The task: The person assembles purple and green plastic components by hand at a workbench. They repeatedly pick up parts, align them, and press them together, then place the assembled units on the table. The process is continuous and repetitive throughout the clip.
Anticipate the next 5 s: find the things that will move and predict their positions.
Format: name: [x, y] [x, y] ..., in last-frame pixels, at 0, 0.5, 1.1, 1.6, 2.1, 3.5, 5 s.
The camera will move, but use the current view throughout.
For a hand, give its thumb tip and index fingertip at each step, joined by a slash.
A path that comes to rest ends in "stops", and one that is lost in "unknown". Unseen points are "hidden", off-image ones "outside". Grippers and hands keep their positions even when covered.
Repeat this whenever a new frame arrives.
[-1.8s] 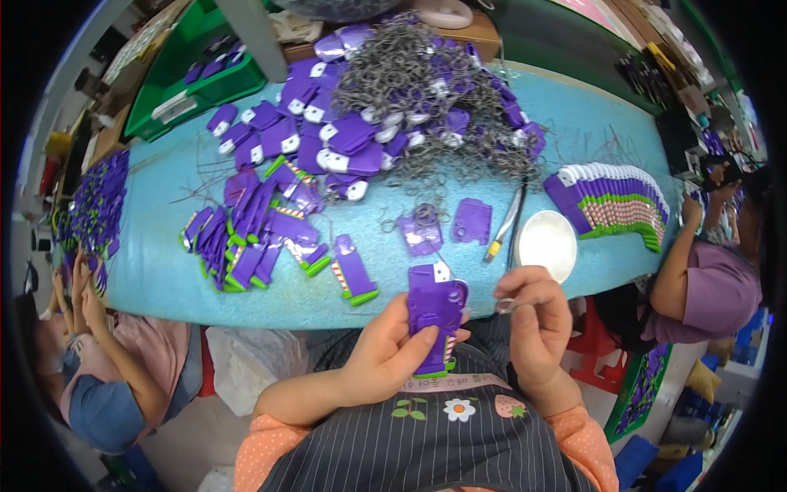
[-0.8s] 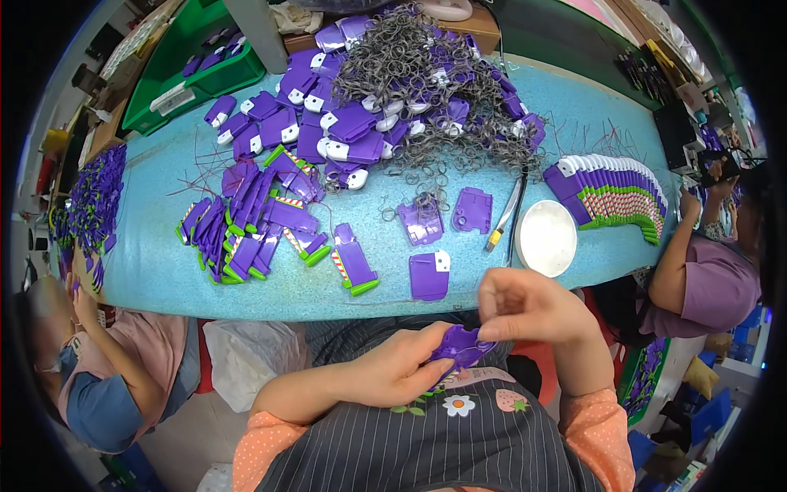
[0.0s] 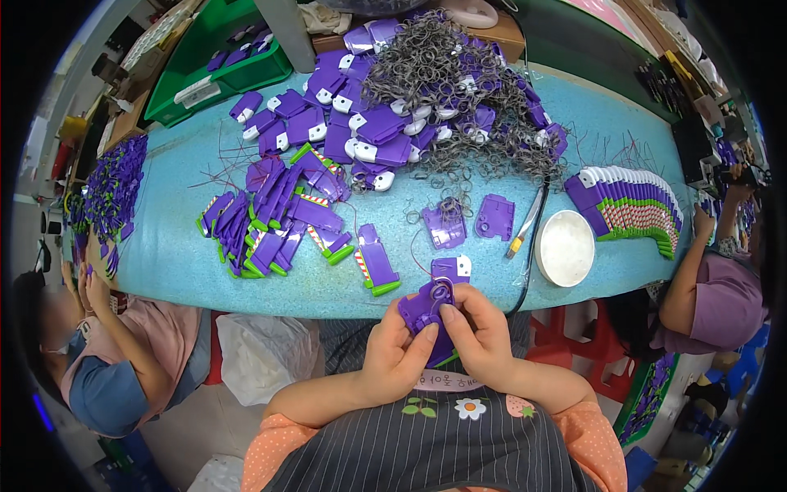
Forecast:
purple wing assembly with green tip: [429, 317] [422, 345] [431, 356] [432, 348] [433, 334] [588, 200] [579, 204]
purple cover with white corner: [450, 271] [448, 277] [439, 331] [442, 327] [438, 330] [584, 191] [577, 192]
metal torsion spring: [439, 294] [435, 313] hidden hidden hidden hidden hidden
left hand: [430, 331]/[430, 294] [423, 347]/[429, 310] [436, 365]/[448, 315] [433, 344]/[441, 326] [437, 342]/[443, 324] [387, 142]/[379, 120] [327, 244]/[340, 249]
right hand: [442, 313]/[436, 303] [452, 296]/[461, 255] [452, 329]/[441, 308] [456, 320]/[460, 289] [447, 345]/[457, 324] [589, 205]/[604, 195] [396, 306]/[384, 269]

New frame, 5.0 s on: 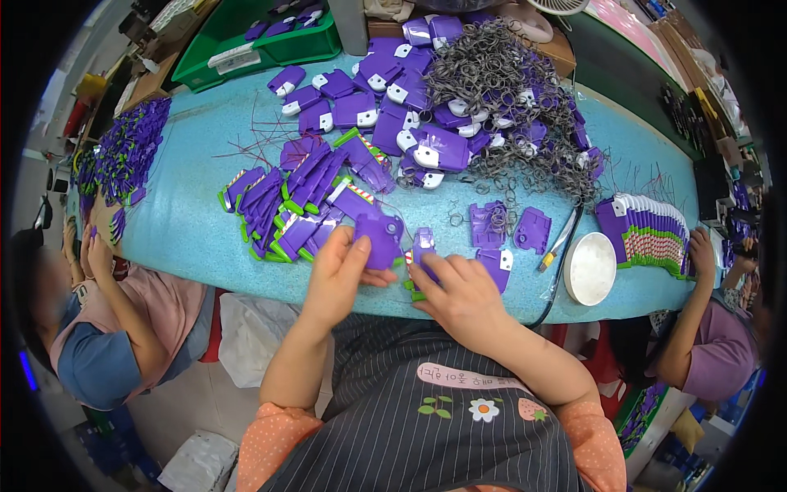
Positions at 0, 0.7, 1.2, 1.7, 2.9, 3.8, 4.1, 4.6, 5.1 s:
purple base plate: [378, 239] [436, 313] [422, 292] [441, 318] [458, 334] [407, 301] [417, 299] [463, 318] [492, 311]
purple striped wing with green tip: hidden [431, 355] [432, 331] [450, 351] [454, 378] [440, 333] [451, 343] [486, 353] [500, 361]
metal torsion spring: hidden hidden hidden hidden hidden hidden hidden [586, 271] [525, 313]
left hand: [364, 236]/[374, 242] [433, 310]/[447, 299] [427, 303]/[437, 279] [437, 335]/[445, 307] [455, 347]/[466, 321] [417, 319]/[417, 284] [421, 316]/[423, 284] [458, 335]/[472, 304] [485, 337]/[499, 300]
right hand: [424, 307]/[419, 268] [507, 277]/[485, 260] [480, 292]/[482, 299] [469, 318]/[483, 328] [510, 252]/[515, 246] [455, 271]/[459, 248] [454, 223]/[458, 209] [598, 278]/[602, 279] [539, 316]/[538, 314]

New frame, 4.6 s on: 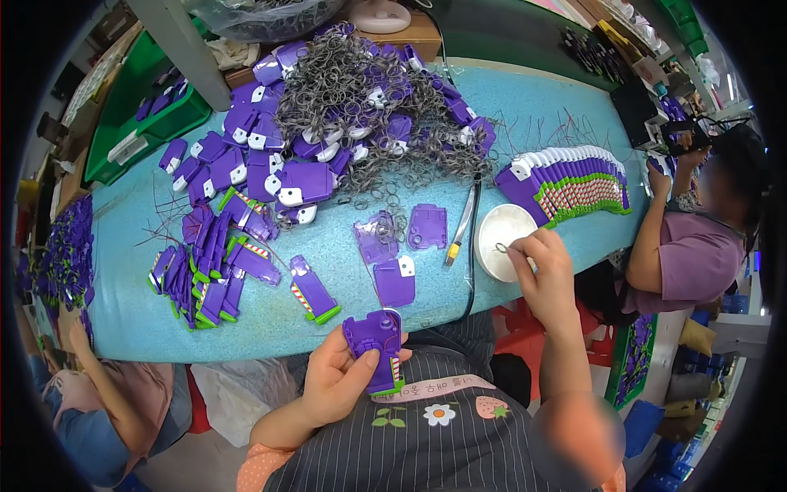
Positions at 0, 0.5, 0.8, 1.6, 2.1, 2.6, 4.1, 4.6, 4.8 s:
purple base plate: [373, 337] [393, 325] [395, 339] [367, 352] hidden hidden hidden hidden hidden
purple cover with white corner: [395, 282] [395, 282] [395, 282] [411, 285] [378, 352] [390, 354] [450, 286] [518, 178] [538, 177]
purple striped wing with green tip: [384, 373] [400, 373] [394, 376] [381, 397] [386, 395] [391, 395] [467, 313] [538, 207] [553, 206]
metal torsion spring: [502, 247] [426, 319] [410, 329] [374, 336] hidden hidden hidden hidden hidden
purple cover with white corner: [306, 184] [306, 184] [306, 184] [306, 184] [306, 184] [306, 184] [306, 184] [307, 184] [345, 262]
purple base plate: hidden hidden hidden hidden hidden hidden hidden [311, 190] [349, 268]
left hand: [372, 354]/[379, 320] [393, 352]/[399, 311] [391, 362]/[402, 328] [375, 379]/[373, 339] [389, 382]/[389, 339] [385, 372]/[391, 350] [391, 309]/[372, 267] [289, 209]/[289, 174] [323, 290]/[326, 249]
right hand: [518, 250]/[522, 250] [443, 317]/[440, 316] [425, 326]/[429, 319] [414, 299]/[425, 278] [390, 346]/[384, 325] [401, 346]/[404, 329] [464, 296]/[467, 273] [526, 189]/[541, 174] [544, 187]/[560, 168]

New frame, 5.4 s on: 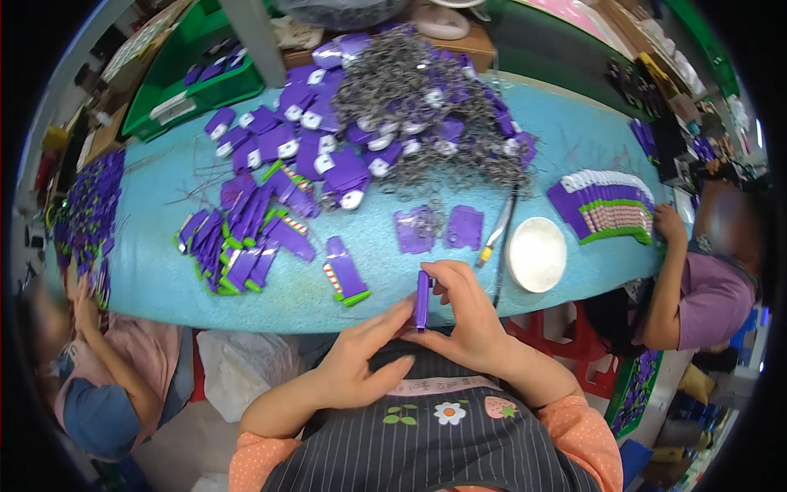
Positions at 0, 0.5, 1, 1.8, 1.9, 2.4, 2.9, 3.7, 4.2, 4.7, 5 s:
purple cover with white corner: [425, 299] [417, 287] [424, 276] stops
purple base plate: [419, 303] [304, 270] [360, 271] [413, 325] [400, 319] [385, 324] [389, 326] [398, 331] [399, 333] [381, 321] [391, 326]
purple striped wing with green tip: [346, 273] [346, 273] [410, 309] [392, 367] [387, 363] [386, 362] [384, 358] [402, 368] [391, 365] [379, 361] [391, 355]
left hand: [405, 357]/[411, 301] [291, 270]/[300, 263] [343, 272]/[361, 253] [407, 327]/[421, 316] [396, 320]/[409, 309] [383, 342]/[393, 315] [386, 337]/[398, 314] [398, 347]/[404, 320] [392, 344]/[394, 318] [379, 332]/[392, 305] [388, 341]/[392, 314]
right hand: [415, 334]/[428, 264] [415, 317]/[410, 258] [427, 339]/[426, 314] [392, 240]/[380, 235] [419, 256]/[408, 249] [407, 322]/[420, 335] [413, 314]/[425, 329] [424, 319]/[432, 320] [412, 320]/[412, 301] [414, 306]/[422, 307] [419, 311]/[429, 312]

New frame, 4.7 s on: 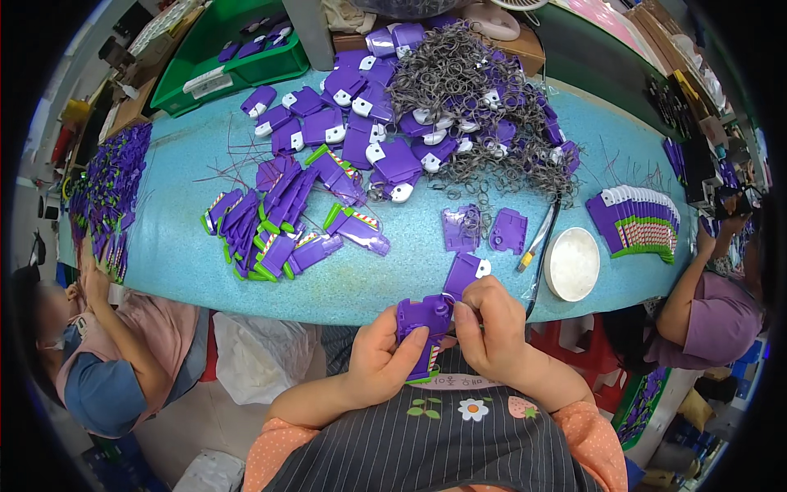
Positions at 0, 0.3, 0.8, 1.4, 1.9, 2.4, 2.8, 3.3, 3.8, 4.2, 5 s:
purple base plate: [423, 319] [432, 324] [428, 323] [445, 353] [452, 372] [423, 317] [421, 309] [384, 307] [373, 296] [384, 279] [463, 307]
purple striped wing with green tip: [423, 360] [431, 354] [430, 359] hidden hidden hidden [428, 361] [408, 346] [391, 341] [406, 328] [457, 357]
metal torsion spring: hidden hidden hidden hidden hidden hidden hidden hidden [438, 198] [474, 242] [522, 313]
left hand: [420, 330]/[435, 304] [427, 339]/[432, 312] [427, 340]/[432, 312] [437, 365]/[448, 340] [441, 382]/[455, 363] [421, 331]/[421, 304] [417, 327]/[429, 297] [386, 322]/[391, 291] [373, 310]/[376, 284] [386, 294]/[387, 269] [456, 332]/[473, 297]
right hand: [458, 306]/[467, 307] [463, 311]/[473, 313] [458, 309]/[469, 313] [463, 329]/[461, 333] [487, 246]/[488, 252] [440, 324]/[434, 307] [429, 320]/[417, 272] [423, 298]/[417, 271] [454, 196]/[458, 197] [484, 259]/[488, 241] [535, 319]/[536, 314]

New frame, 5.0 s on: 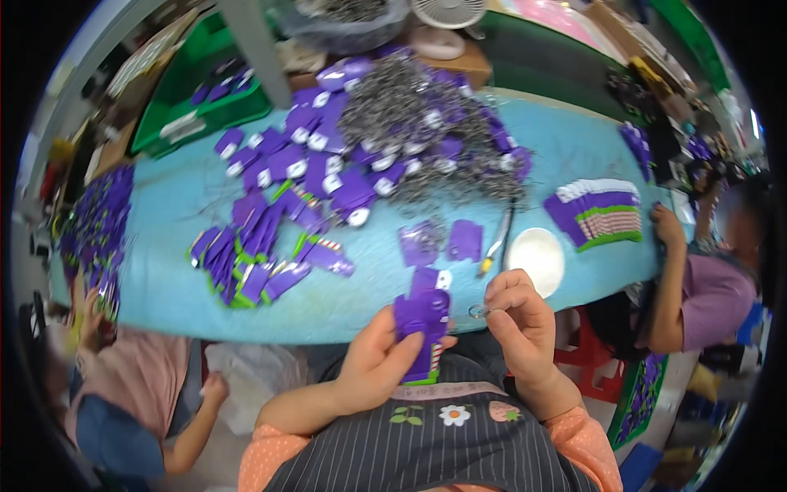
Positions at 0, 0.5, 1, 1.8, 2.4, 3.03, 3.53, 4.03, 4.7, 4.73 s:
purple cover with white corner: [430, 282] [430, 282] [430, 282] [412, 349] [405, 354] [406, 337] [387, 315] [388, 317] [452, 302] [473, 295]
purple base plate: [422, 315] [435, 331] [390, 345] hidden hidden hidden hidden hidden hidden hidden
purple striped wing with green tip: [423, 362] [426, 369] [400, 382] [410, 391] [412, 391] [421, 360] [411, 339] [421, 336] [462, 317] [480, 311]
metal torsion spring: [477, 312] [450, 326] [400, 333] hidden hidden hidden hidden hidden hidden hidden
left hand: [418, 338]/[431, 304] [427, 352]/[444, 324] [392, 364]/[408, 337] [417, 377]/[420, 340] [396, 364]/[410, 342] [394, 345]/[398, 328] [385, 325]/[389, 313] [385, 321]/[387, 305] [447, 329]/[433, 294] [435, 305]/[417, 269]
right hand: [490, 317]/[491, 312] [462, 328]/[465, 319] [436, 291]/[453, 267] [420, 347]/[413, 325] [416, 350]/[413, 338] [422, 351]/[426, 333] [426, 349]/[425, 346] [429, 344]/[430, 339] [475, 319]/[475, 303] [499, 304]/[500, 288]

